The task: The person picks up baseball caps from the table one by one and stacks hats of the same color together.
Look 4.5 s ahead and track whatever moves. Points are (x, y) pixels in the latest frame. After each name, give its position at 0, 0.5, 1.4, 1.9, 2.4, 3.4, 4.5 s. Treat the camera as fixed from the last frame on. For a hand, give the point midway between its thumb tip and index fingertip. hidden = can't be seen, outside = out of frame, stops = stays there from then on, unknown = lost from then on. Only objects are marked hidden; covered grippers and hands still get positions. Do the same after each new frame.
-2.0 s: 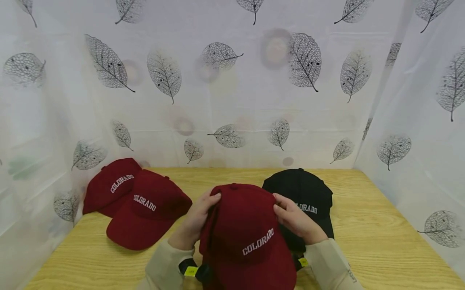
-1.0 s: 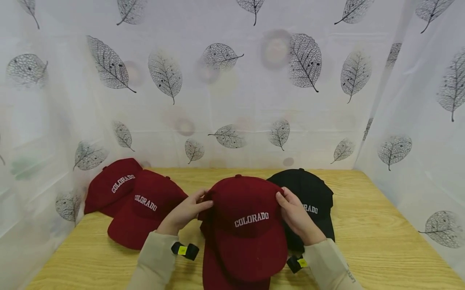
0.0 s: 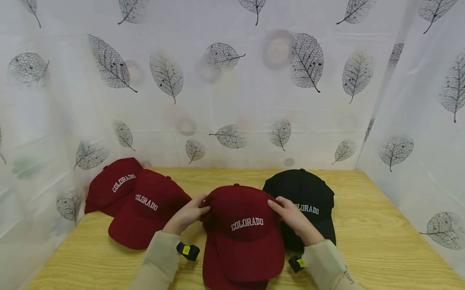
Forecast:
red Colorado baseball cap: (244, 227) (242, 232) (240, 234) (240, 234) (236, 236) stops
left hand: (213, 203) (212, 207) (207, 226) (206, 247) (210, 252) (207, 239) (209, 252)
right hand: (269, 205) (268, 216) (271, 227) (270, 241) (267, 247) (263, 270) (261, 255)

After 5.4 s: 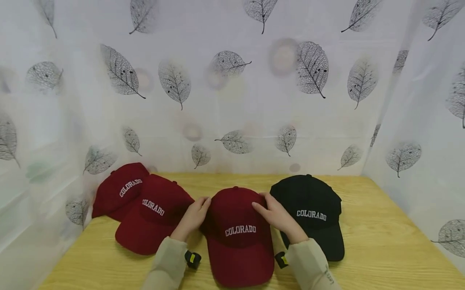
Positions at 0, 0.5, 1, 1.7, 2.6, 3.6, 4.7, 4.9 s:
red Colorado baseball cap: (239, 234) (239, 236) (241, 240) (241, 241) (242, 244) (241, 243) (243, 241) (241, 238)
left hand: (210, 198) (209, 201) (211, 203) (210, 199) (212, 197) (215, 203) (210, 214) (205, 213)

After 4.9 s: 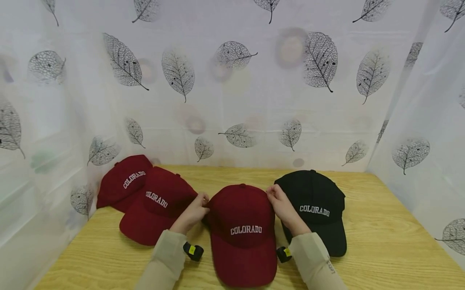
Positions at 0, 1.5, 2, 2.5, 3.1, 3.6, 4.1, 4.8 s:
red Colorado baseball cap: (243, 233) (241, 232) (236, 225) (237, 209) (237, 205) (237, 206) (238, 207) (239, 210)
left hand: (208, 207) (211, 236) (212, 234) (213, 220) (215, 218) (218, 223) (217, 221) (163, 195)
right hand: (267, 194) (268, 234) (263, 232) (259, 222) stops

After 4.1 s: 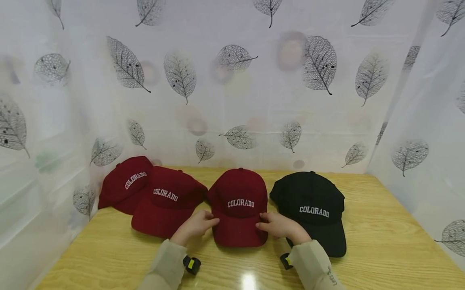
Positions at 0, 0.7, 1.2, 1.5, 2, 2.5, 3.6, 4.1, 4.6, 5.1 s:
red Colorado baseball cap: (166, 201) (166, 201) (166, 201) (168, 201) (170, 196) (173, 184) (222, 171) (235, 174) (239, 183) (240, 195)
left hand: (218, 221) (164, 195) (145, 203) (139, 206) (138, 202) (137, 187) (183, 183) (213, 186) (218, 195) (218, 206)
right hand: (258, 221) (258, 221) (258, 220) (258, 219) (258, 219) (258, 219) (258, 220) (258, 218) (261, 205) (257, 219)

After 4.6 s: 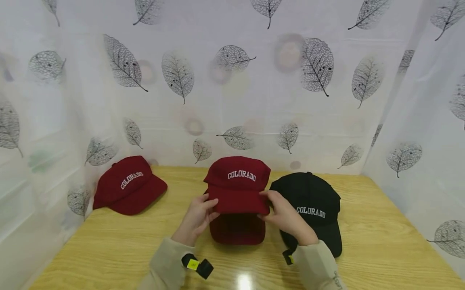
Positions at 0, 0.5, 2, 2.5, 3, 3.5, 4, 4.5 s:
red Colorado baseball cap: (238, 184) (238, 196) (237, 207) (236, 208) (235, 209) (234, 209) stops
left hand: (216, 195) (216, 207) (212, 213) (212, 214) (213, 217) (211, 216) (207, 215) (199, 206)
right hand: (258, 206) (254, 220) (258, 218) (255, 221) (256, 225) (255, 224) (252, 223) (252, 222)

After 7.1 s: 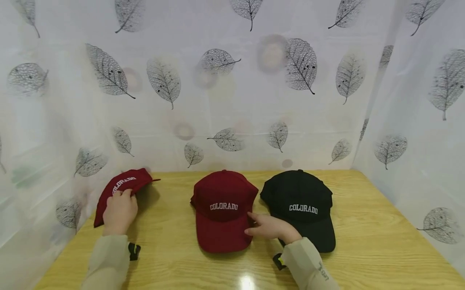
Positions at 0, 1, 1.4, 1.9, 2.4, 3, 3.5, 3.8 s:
red Colorado baseball cap: (124, 191) (164, 185) (168, 174) (200, 177) (219, 179) (222, 189) (225, 200) (226, 200)
left hand: (130, 195) (137, 184) (139, 184) (159, 188) (201, 189) (214, 207) (210, 222) (208, 223)
right hand: (245, 222) (246, 222) (246, 222) (245, 222) (245, 222) (244, 225) (245, 232) (247, 225)

